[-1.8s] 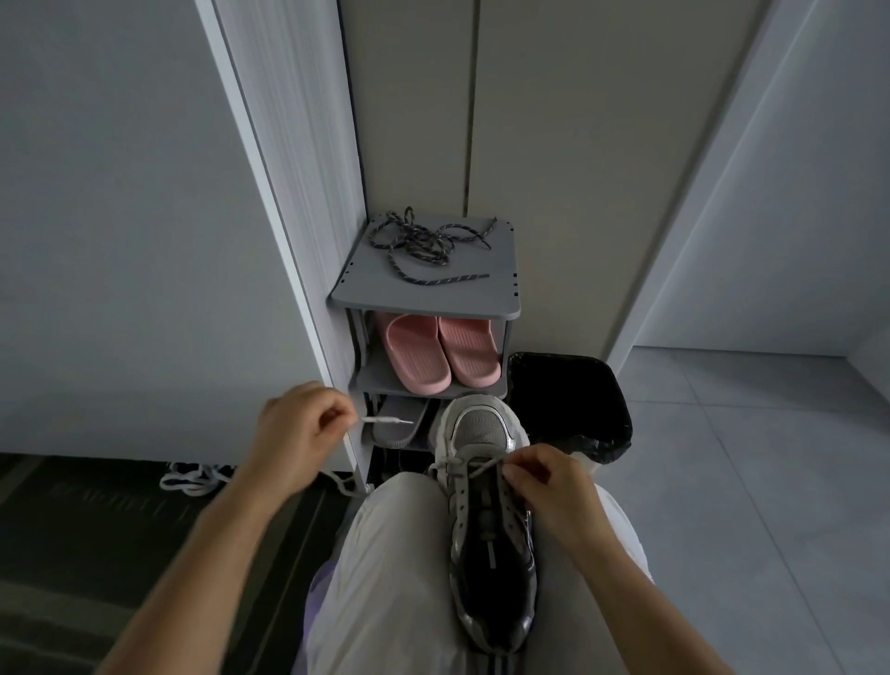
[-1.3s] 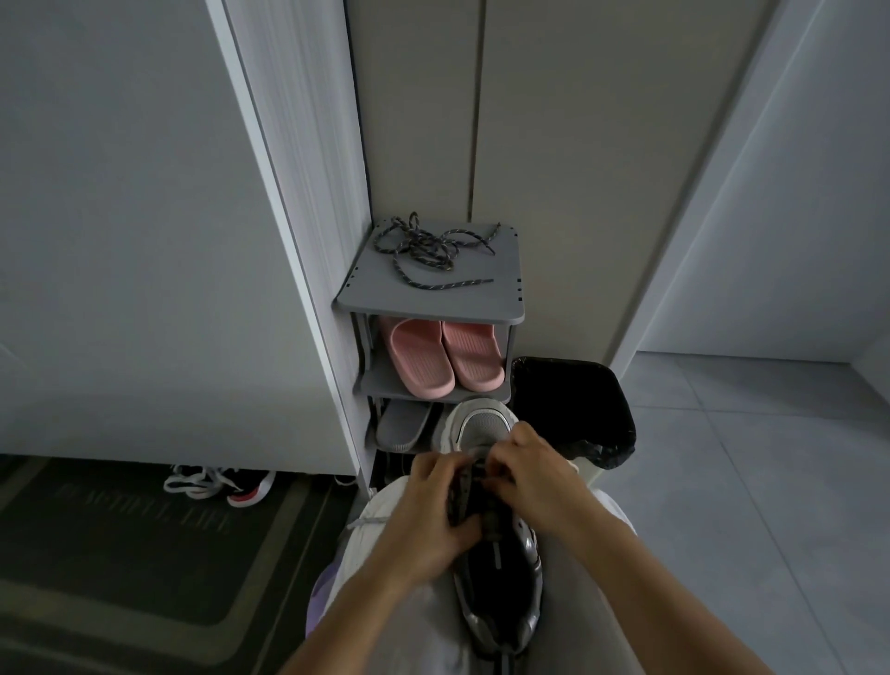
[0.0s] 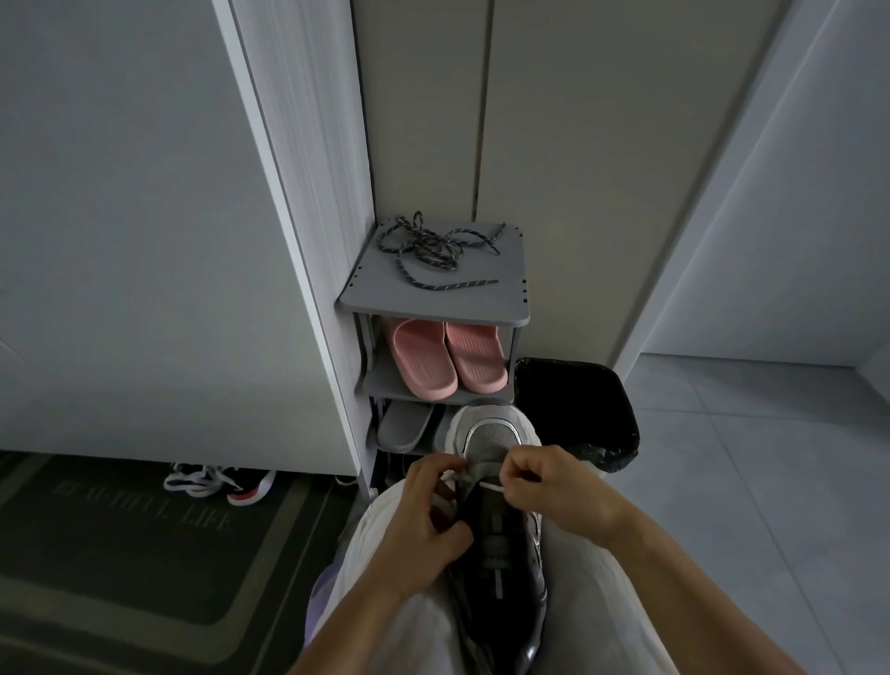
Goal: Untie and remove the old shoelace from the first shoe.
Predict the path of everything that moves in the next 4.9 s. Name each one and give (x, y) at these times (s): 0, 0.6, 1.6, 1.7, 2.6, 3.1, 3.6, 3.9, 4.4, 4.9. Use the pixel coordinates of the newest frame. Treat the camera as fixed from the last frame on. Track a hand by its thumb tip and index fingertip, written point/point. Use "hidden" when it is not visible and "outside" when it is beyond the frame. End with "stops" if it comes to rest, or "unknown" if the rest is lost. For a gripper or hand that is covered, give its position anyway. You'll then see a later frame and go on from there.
light gray shoelace: (491, 486) (480, 485) (505, 472) (510, 474) (507, 476) (451, 459) (497, 476) (450, 458) (491, 474) (504, 480)
left hand: (468, 527)/(471, 462) (460, 495)/(461, 496) (520, 464)/(503, 446) (509, 464)/(504, 451) (510, 460)/(501, 442) (410, 435)/(406, 443) (496, 452)/(488, 439) (401, 457)/(393, 452) (495, 495)/(492, 471) (505, 471)/(496, 473)
right hand: (502, 490)/(513, 497) (520, 510)/(525, 483) (518, 505)/(515, 474) (520, 503)/(517, 471) (498, 498)/(519, 478) (479, 493)/(533, 439) (483, 493)/(535, 439) (481, 496)/(533, 437) (496, 486)/(518, 465) (508, 492)/(516, 473)

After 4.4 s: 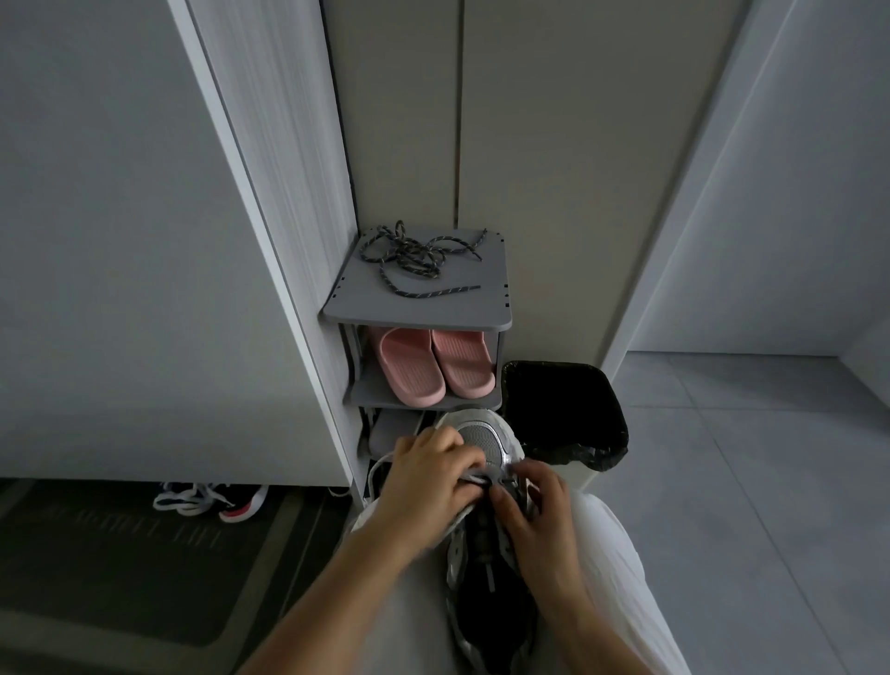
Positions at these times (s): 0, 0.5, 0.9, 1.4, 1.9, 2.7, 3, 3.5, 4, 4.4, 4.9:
light gray shoelace: (477, 479) (491, 484) (474, 484) (470, 487) (472, 486) (457, 496) (480, 460) (469, 500) (467, 503) (474, 506) (489, 493)
left hand: (482, 500)/(478, 475) (491, 475)/(482, 478) (492, 474)/(487, 479) (488, 479)/(490, 483) (492, 478)/(504, 479) (468, 422)/(474, 421) (487, 410)/(496, 394) (454, 496)/(444, 491) (467, 490)/(450, 464) (469, 491)/(445, 463) (458, 489)/(447, 465)
right hand: (482, 491)/(504, 468) (495, 496)/(503, 477) (498, 499)/(509, 473) (512, 477)/(507, 473) (512, 470)/(515, 480) (484, 480)/(481, 469) (505, 443)/(496, 466) (478, 468)/(491, 485) (468, 483)/(483, 476) (484, 487)/(503, 493) (494, 464)/(505, 456)

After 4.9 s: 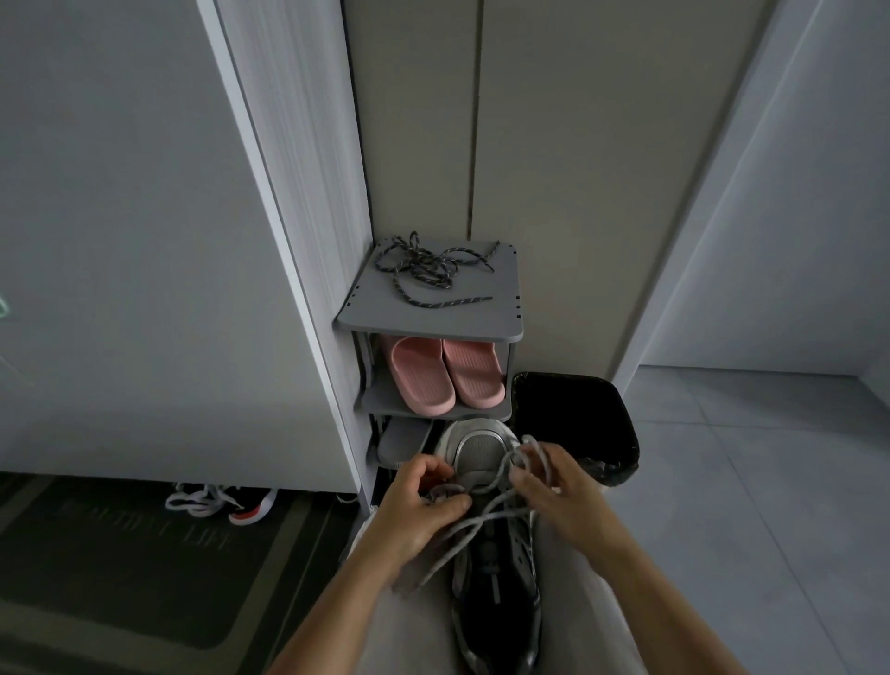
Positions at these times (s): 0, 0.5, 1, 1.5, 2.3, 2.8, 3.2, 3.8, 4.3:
light gray shoelace: (496, 504) (498, 510) (509, 513) (519, 524) (479, 484) (554, 476) (541, 469) (484, 485) (577, 486)
right hand: (502, 475)/(513, 467) (520, 459)/(528, 477) (531, 453)/(537, 467) (554, 460)/(566, 471) (473, 492)/(489, 484) (584, 467)/(595, 488) (562, 451)/(559, 465) (469, 485)/(487, 483) (585, 479)/(590, 494)

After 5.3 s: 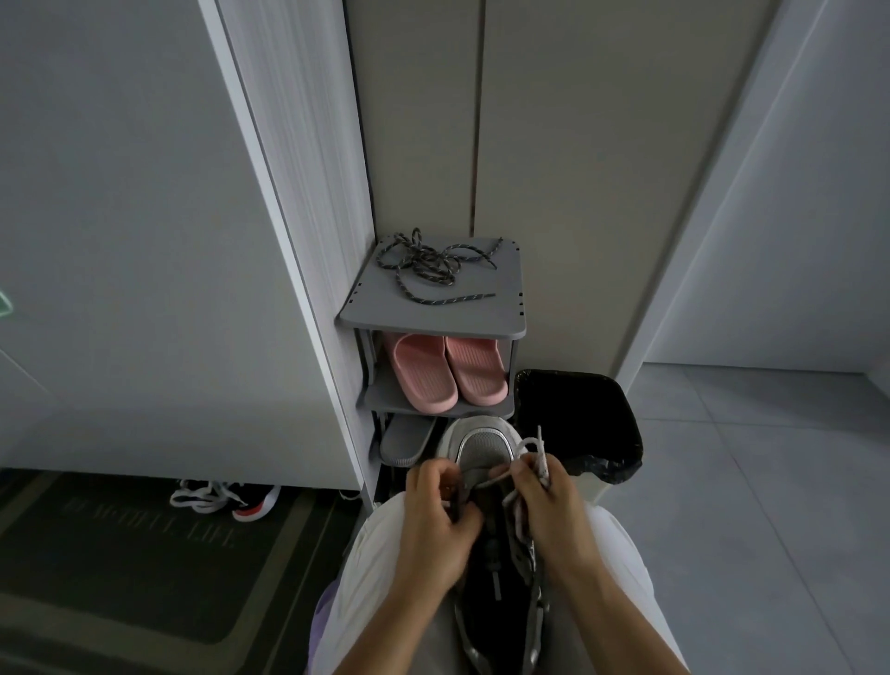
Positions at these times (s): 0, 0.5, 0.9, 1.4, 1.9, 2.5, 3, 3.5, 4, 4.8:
gray and silver sneaker: (494, 550) (498, 544) (498, 516) (499, 522) (497, 547) (534, 554) (538, 544) (536, 548) (534, 560) (517, 574)
light gray shoelace: (524, 484) (548, 489) (607, 410) (574, 442) (616, 445) (622, 433) (618, 425) (621, 432) (616, 434) (607, 435)
left hand: (475, 504)/(469, 469) (473, 505)/(469, 484) (480, 515)/(461, 477) (485, 434)/(462, 442) (474, 476)/(458, 477) (525, 526)/(501, 529) (515, 516)/(503, 522) (502, 510)/(495, 513) (506, 520)/(491, 527) (496, 565)/(489, 542)
right hand: (514, 460)/(502, 476) (539, 464)/(539, 480) (618, 331)/(617, 341) (543, 389)/(554, 405) (593, 365)/(610, 384) (610, 375)/(619, 395) (605, 371)/(611, 388) (606, 376)/(612, 395) (599, 377)/(605, 395) (592, 382)/(600, 400)

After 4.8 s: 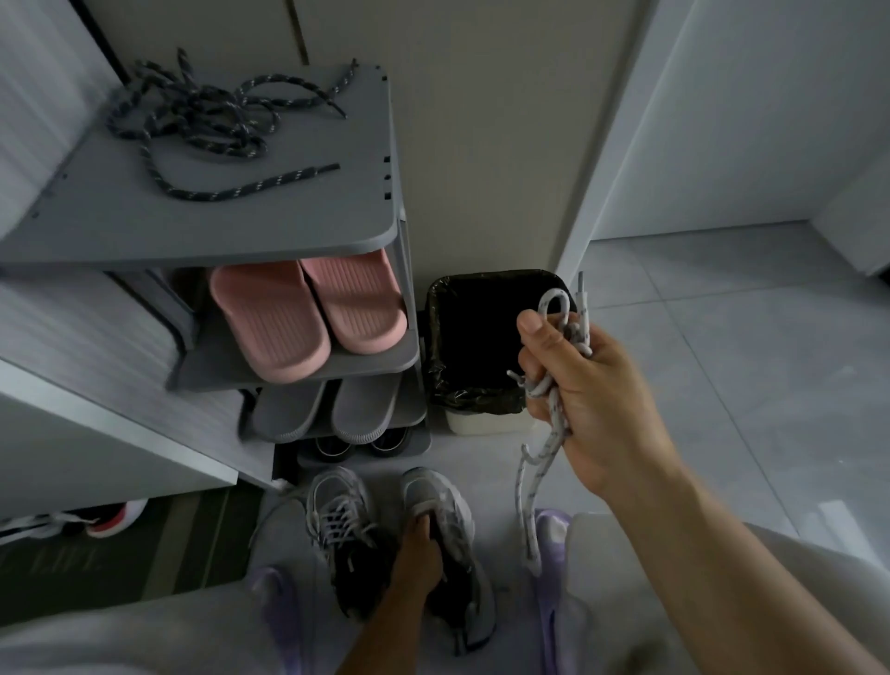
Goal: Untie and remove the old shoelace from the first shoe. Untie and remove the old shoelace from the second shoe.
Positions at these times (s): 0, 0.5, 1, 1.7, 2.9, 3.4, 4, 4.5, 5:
light gray shoelace: (553, 404) (560, 247) (455, 313) hidden hidden hidden hidden hidden hidden
gray and silver sneaker: (349, 540) (347, 549) (346, 557) (338, 638) outside stops
light gray shoelace: (339, 522) (339, 522) (339, 522) (339, 522) (378, 605) (359, 642) (360, 665) (365, 619) (356, 649)
right hand: (523, 312)/(539, 346) (573, 162)/(577, 186) (507, 262)/(500, 282) (338, 507)/(350, 523) outside/(386, 665) (433, 662)/outside outside outside outside

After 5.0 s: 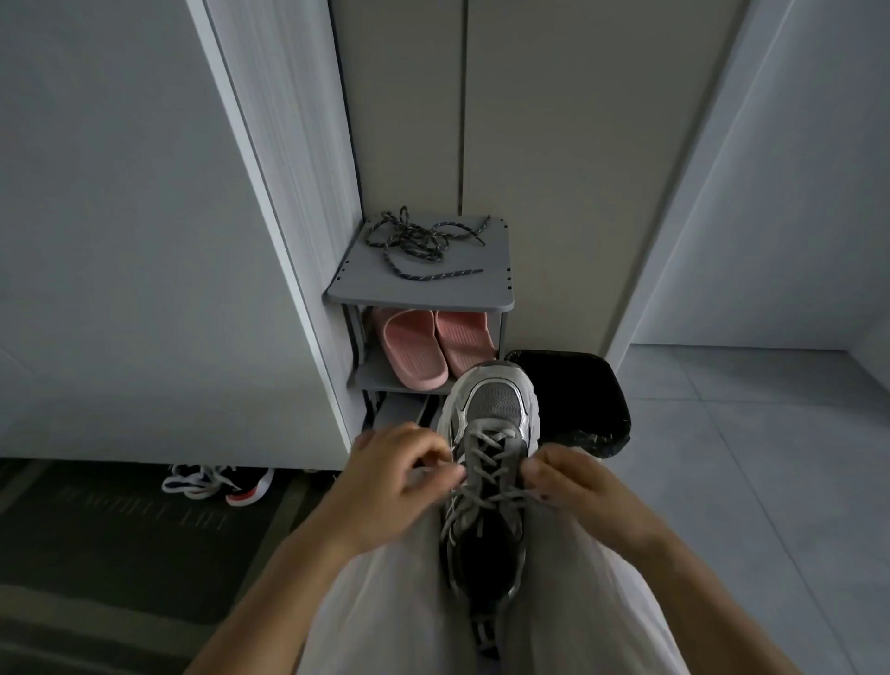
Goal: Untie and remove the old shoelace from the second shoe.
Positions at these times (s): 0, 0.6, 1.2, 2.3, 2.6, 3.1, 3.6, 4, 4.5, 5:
light gray shoelace: (487, 484) (479, 488) (484, 482) (491, 513) (499, 516) (476, 508) (491, 507) (488, 488) stops
left hand: (465, 469)/(455, 467) (379, 436)/(373, 463) (374, 435)/(376, 466) (486, 466)/(455, 411) (489, 475)/(462, 410) (493, 441)/(442, 384) (476, 540)/(460, 489) (480, 494)/(487, 470) (468, 489)/(469, 481) (479, 489)/(477, 490)
right hand: (512, 471)/(537, 494) (538, 482)/(557, 511) (592, 458)/(610, 486) (570, 465)/(569, 483) (641, 433)/(653, 451) (484, 540)/(503, 531) (540, 506)/(550, 519) (501, 500)/(495, 491) (505, 484)/(511, 485) (504, 484)/(514, 483)

